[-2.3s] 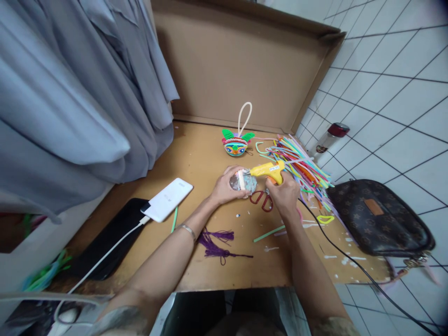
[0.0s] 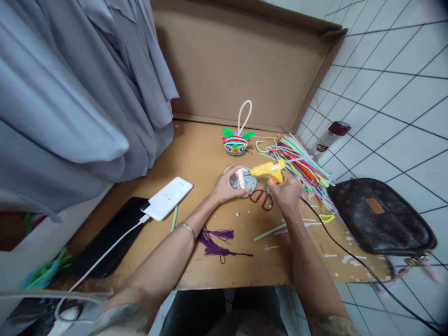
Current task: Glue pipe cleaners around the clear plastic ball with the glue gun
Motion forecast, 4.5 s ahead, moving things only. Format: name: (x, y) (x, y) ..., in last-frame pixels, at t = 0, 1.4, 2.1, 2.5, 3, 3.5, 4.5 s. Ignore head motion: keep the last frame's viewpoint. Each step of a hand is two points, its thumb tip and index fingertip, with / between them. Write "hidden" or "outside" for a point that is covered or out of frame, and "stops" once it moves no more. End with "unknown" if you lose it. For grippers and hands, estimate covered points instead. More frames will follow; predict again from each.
yellow glue gun: (270, 170) (269, 169) (269, 170) (282, 169) (277, 178) (266, 179) (281, 183)
right hand: (271, 178)/(275, 180) (270, 178)/(274, 179) (269, 178)/(274, 179) (278, 176)/(284, 177) (275, 181)/(286, 184) (260, 176)/(260, 172) (250, 182)/(247, 182)

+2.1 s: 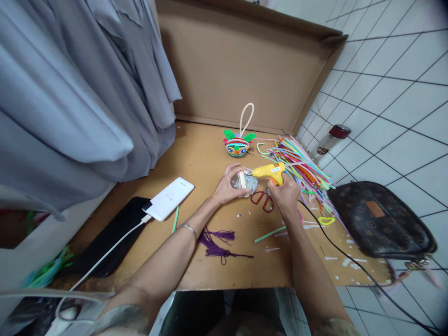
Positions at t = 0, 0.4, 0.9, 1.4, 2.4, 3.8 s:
yellow glue gun: (270, 172) (283, 172) (278, 180) (267, 181) (282, 185) (282, 185)
right hand: (271, 180)/(275, 181) (279, 178)/(284, 179) (276, 183)/(286, 186) (261, 178)/(261, 174) (252, 183)/(248, 184) (257, 182)/(250, 176)

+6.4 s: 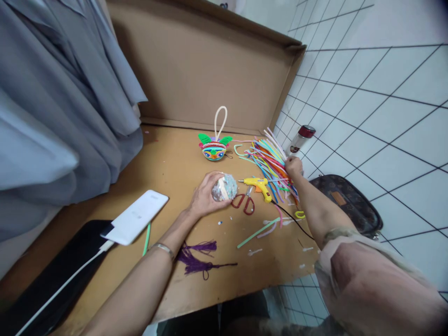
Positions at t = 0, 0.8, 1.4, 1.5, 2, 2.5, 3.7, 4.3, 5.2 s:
clear plastic ball: (225, 189) (225, 189) (227, 188) (228, 188) (226, 188) (225, 188) (213, 179) (222, 186) (222, 186)
yellow glue gun: (258, 186) (258, 186) (258, 186) (258, 186) (258, 186) (258, 186) (258, 186) (258, 183) (250, 177)
pale peach pipe cleaner: (277, 147) (280, 140) (283, 133) (281, 135) (296, 144) (314, 117) (226, 237) (228, 252) (228, 252)
lavender pipe cleaner: (278, 143) (278, 131) (278, 120) (282, 126) (283, 141) hidden hidden hidden hidden
left hand: (229, 200)/(225, 177) (229, 201)/(226, 179) (231, 202)/(228, 180) (230, 202)/(228, 180) (230, 200)/(227, 178) (230, 199)/(226, 178) (219, 186)/(208, 168) (227, 196)/(222, 176) (228, 197)/(224, 176)

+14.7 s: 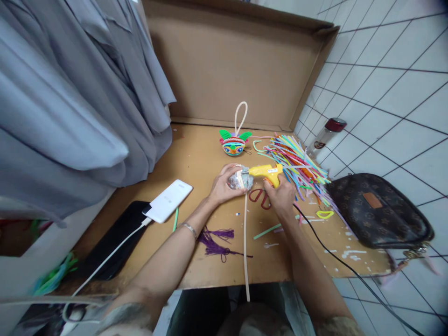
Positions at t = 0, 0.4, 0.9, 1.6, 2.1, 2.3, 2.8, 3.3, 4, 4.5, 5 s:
yellow glue gun: (267, 172) (267, 171) (268, 172) (290, 171) (283, 173) stops
pale peach pipe cleaner: (245, 243) (245, 243) (245, 243) (245, 243) (245, 243) (245, 243) (244, 239) (222, 221) (272, 236) (254, 226) (260, 231)
right hand: (265, 180)/(270, 183) (266, 178)/(271, 183) (266, 178)/(271, 180) (287, 181)/(290, 179) (285, 182)/(287, 178) (286, 183)/(290, 176) (247, 201)/(243, 200) (260, 195)/(252, 194) (251, 186)/(244, 176) (245, 191)/(236, 180) (246, 190)/(235, 180)

